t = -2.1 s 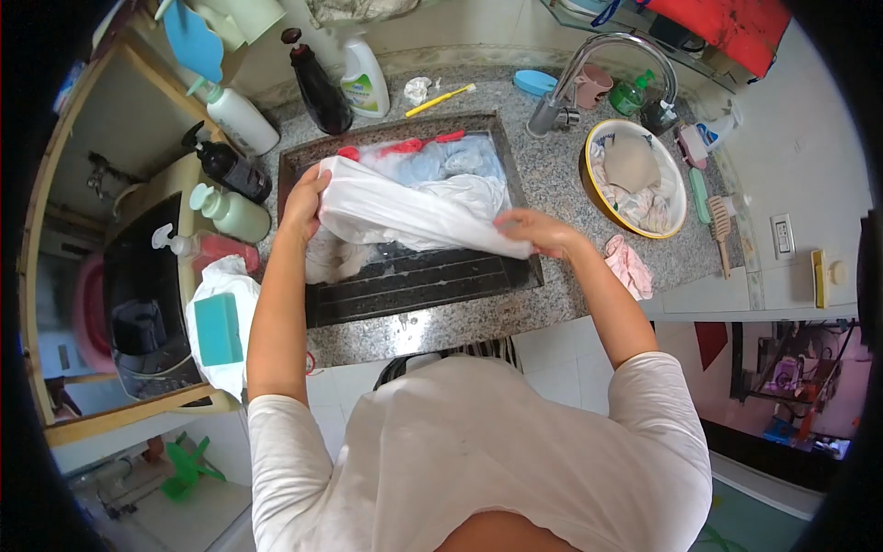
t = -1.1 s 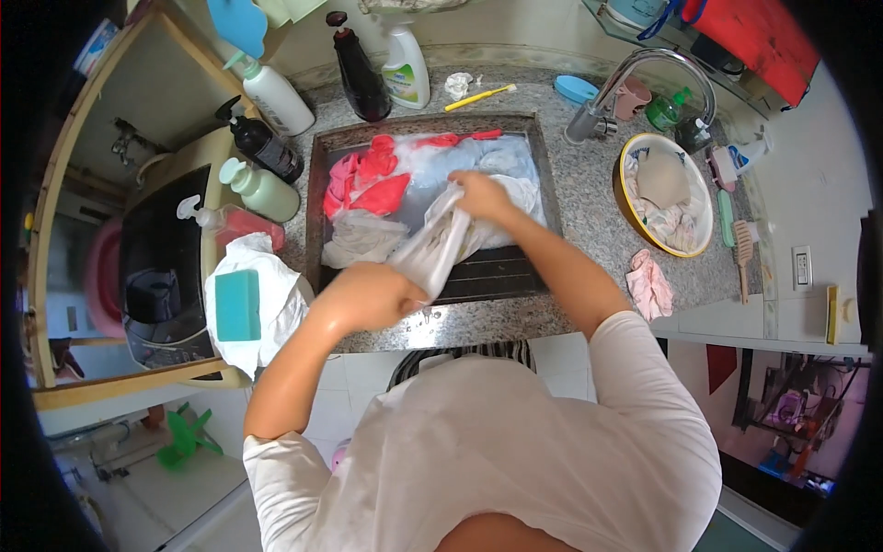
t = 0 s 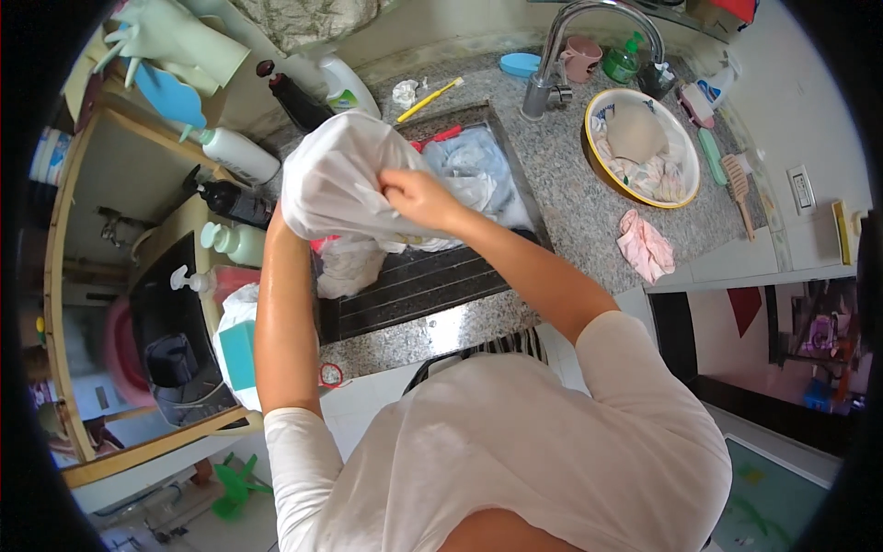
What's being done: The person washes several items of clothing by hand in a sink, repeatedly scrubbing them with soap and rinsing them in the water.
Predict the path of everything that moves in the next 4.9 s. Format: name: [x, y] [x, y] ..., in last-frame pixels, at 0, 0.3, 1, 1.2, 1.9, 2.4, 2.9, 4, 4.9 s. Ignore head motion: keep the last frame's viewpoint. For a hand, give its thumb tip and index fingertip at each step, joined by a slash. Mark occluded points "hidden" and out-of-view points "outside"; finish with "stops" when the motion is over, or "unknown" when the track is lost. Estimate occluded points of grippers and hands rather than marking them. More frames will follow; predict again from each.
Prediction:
white T-shirt with yellow lettering: [366, 186] [376, 184] [396, 196] [423, 221] [404, 216] [421, 182] [416, 191] [416, 206] [438, 212]
left hand: [358, 193]/[354, 150] [386, 158]/[371, 112] [337, 178]/[346, 168] [381, 206]/[402, 202] [359, 208]/[361, 188] [311, 181]/[341, 169] [330, 172]/[343, 176] [378, 189]/[380, 194] [383, 197]/[396, 201]
right hand: [388, 188]/[378, 187] [417, 211]/[421, 200] [481, 138]/[495, 135] [498, 159]/[508, 147] [497, 189]/[505, 187] [530, 94]/[530, 75] [500, 125]/[515, 123] [424, 145]/[419, 154] [386, 220]/[390, 205]

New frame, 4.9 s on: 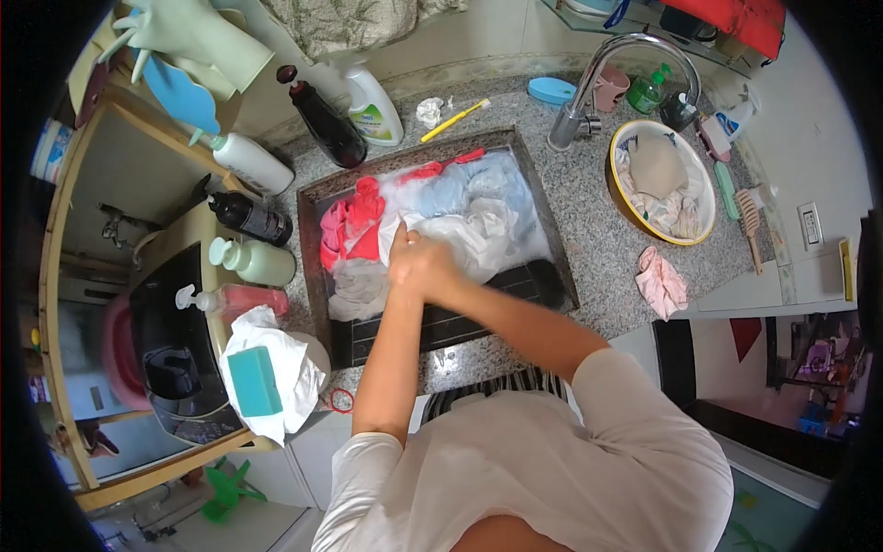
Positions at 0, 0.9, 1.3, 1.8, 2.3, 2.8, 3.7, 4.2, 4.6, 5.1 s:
white T-shirt with yellow lettering: [462, 239] [454, 234] [453, 254] [455, 268] [461, 240] [459, 241] [462, 233] [444, 262] [451, 241] [455, 238]
left hand: [406, 219]/[420, 225] [401, 193]/[424, 203] [444, 208]/[438, 214] [452, 238]/[443, 240] [415, 206]/[425, 211] [422, 202]/[434, 205] [437, 187]/[441, 201] [439, 238]/[439, 232] [393, 210]/[386, 213] [422, 199]/[431, 203]
right hand: [408, 243]/[412, 228] [449, 172]/[456, 194] [461, 203]/[470, 206] [463, 233]/[463, 228] [408, 236]/[414, 234] [430, 216]/[429, 215] [460, 172]/[469, 183] [451, 230]/[454, 228] [406, 227]/[410, 225] [417, 217]/[421, 220]

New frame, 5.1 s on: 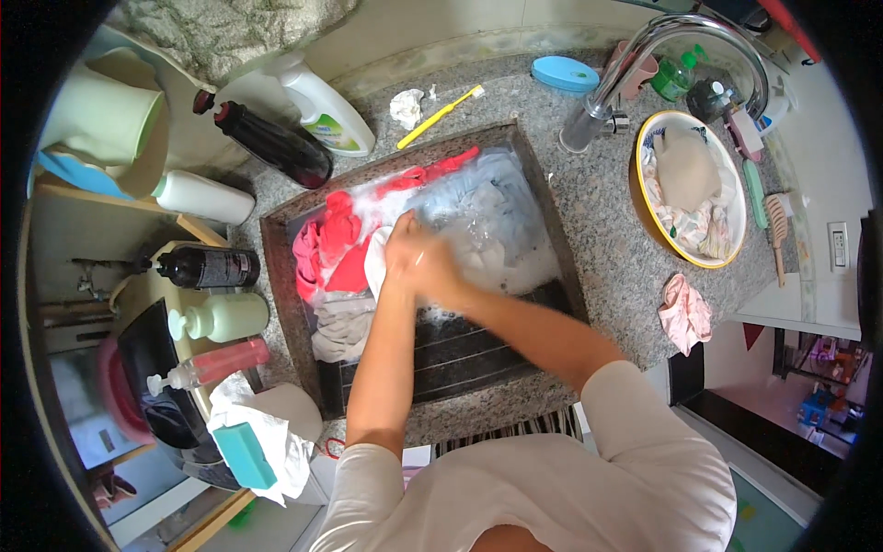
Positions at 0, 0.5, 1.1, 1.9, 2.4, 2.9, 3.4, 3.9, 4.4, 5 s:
white T-shirt with yellow lettering: [448, 265] [450, 264] [449, 255] [452, 217] [399, 215] [435, 192] [452, 259] [442, 255] [395, 243] [408, 155]
left hand: [407, 218]/[418, 223] [438, 214]/[459, 222] [417, 234]/[424, 218] [373, 235]/[377, 223] [137, 130]/[151, 122] [192, 135]/[213, 120] [445, 269]/[442, 237] [426, 270]/[429, 254] [247, 173]/[294, 131] [208, 18]/outside
right hand: [402, 245]/[406, 248] [447, 207]/[453, 211] [464, 171]/[475, 180] [476, 110]/[475, 94] unknown

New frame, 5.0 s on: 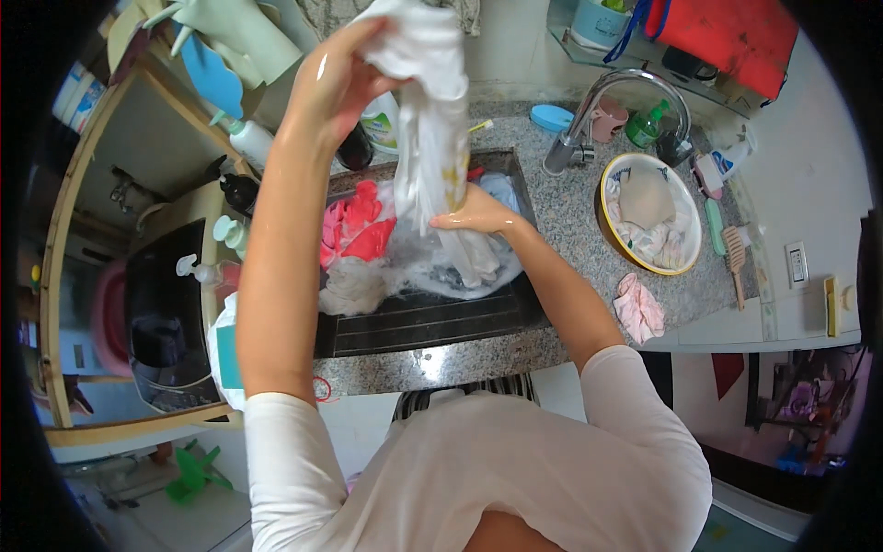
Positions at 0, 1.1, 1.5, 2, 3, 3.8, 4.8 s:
white T-shirt with yellow lettering: [435, 138] [405, 252] [426, 241] [426, 247] [419, 245] [405, 249] [403, 252]
left hand: [365, 26]/[387, 26] [397, 233]/[418, 232] [403, 241]/[400, 227] [424, 255]/[412, 237] [410, 260]/[394, 244] [405, 253]/[409, 239] [392, 233]/[414, 232]
right hand: [441, 225]/[436, 185] [381, 285]/[368, 272] [442, 224]/[441, 213] [446, 239]/[434, 231] [450, 246]/[438, 233] [381, 278]/[378, 262] [381, 289]/[375, 280]

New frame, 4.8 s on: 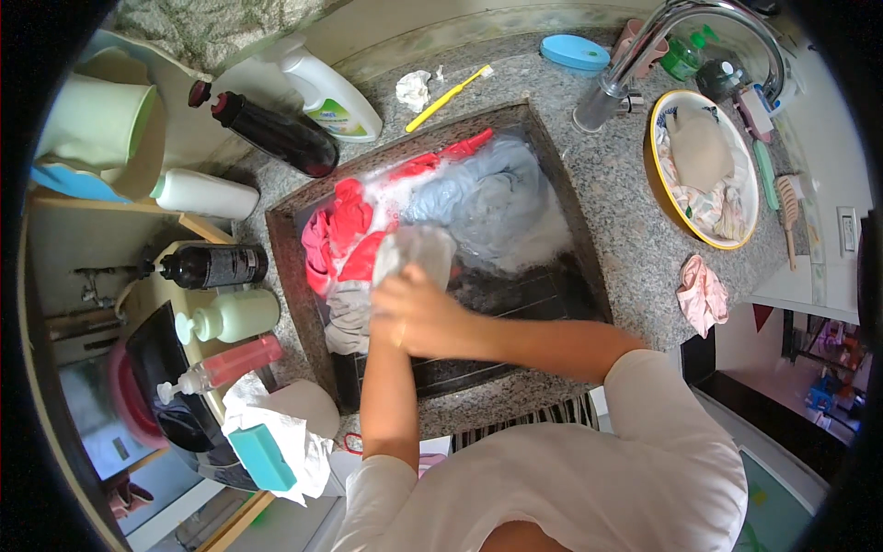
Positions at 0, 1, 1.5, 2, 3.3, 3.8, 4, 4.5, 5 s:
white T-shirt with yellow lettering: [413, 266] [442, 237] [421, 272] [434, 243] [447, 226] [413, 259] [442, 252] [426, 234] [403, 275]
left hand: [393, 239]/[421, 230] [416, 245]/[409, 231] [419, 240]/[424, 233] [436, 257]/[414, 229] [438, 241]/[426, 224] [402, 241]/[415, 232] [414, 244]/[422, 228] [437, 242]/[417, 219] [399, 253]/[412, 240]
right hand: [397, 327]/[387, 320] [446, 220]/[437, 210] [407, 258]/[403, 244] [458, 239]/[441, 225] [461, 221]/[450, 207] [402, 304]/[391, 287] [450, 233]/[447, 212] [449, 229]/[435, 211] [399, 295]/[390, 277]

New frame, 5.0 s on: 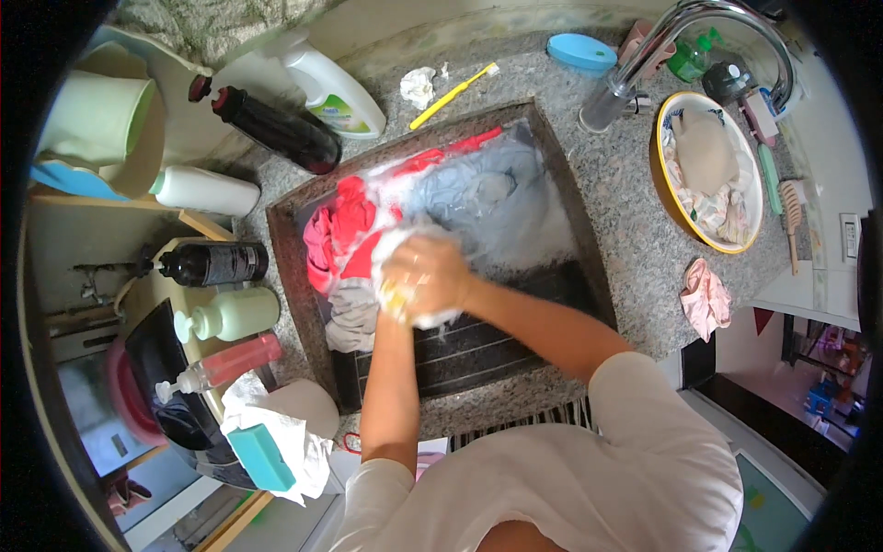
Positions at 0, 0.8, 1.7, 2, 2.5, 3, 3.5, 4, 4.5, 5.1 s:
white T-shirt with yellow lettering: [414, 269] [451, 241] [449, 234] [441, 248] [447, 247] [444, 227] [421, 261] [442, 237] [436, 265] [453, 243]
left hand: [410, 247]/[424, 234] [428, 220]/[436, 219] [457, 255]/[433, 225] [422, 223]/[435, 220] [430, 237]/[441, 224] [456, 243]/[430, 217] [412, 248]/[423, 236] [445, 250]/[426, 225] [409, 223]/[434, 222] [431, 243]/[430, 230]
right hand: [410, 289]/[402, 270] [455, 223]/[447, 212] [473, 236]/[460, 220] [458, 232]/[450, 222] [444, 232]/[443, 217] [469, 217]/[461, 203] [402, 327]/[388, 312] [479, 233]/[465, 216] [431, 277]/[417, 268] [475, 221]/[466, 202]

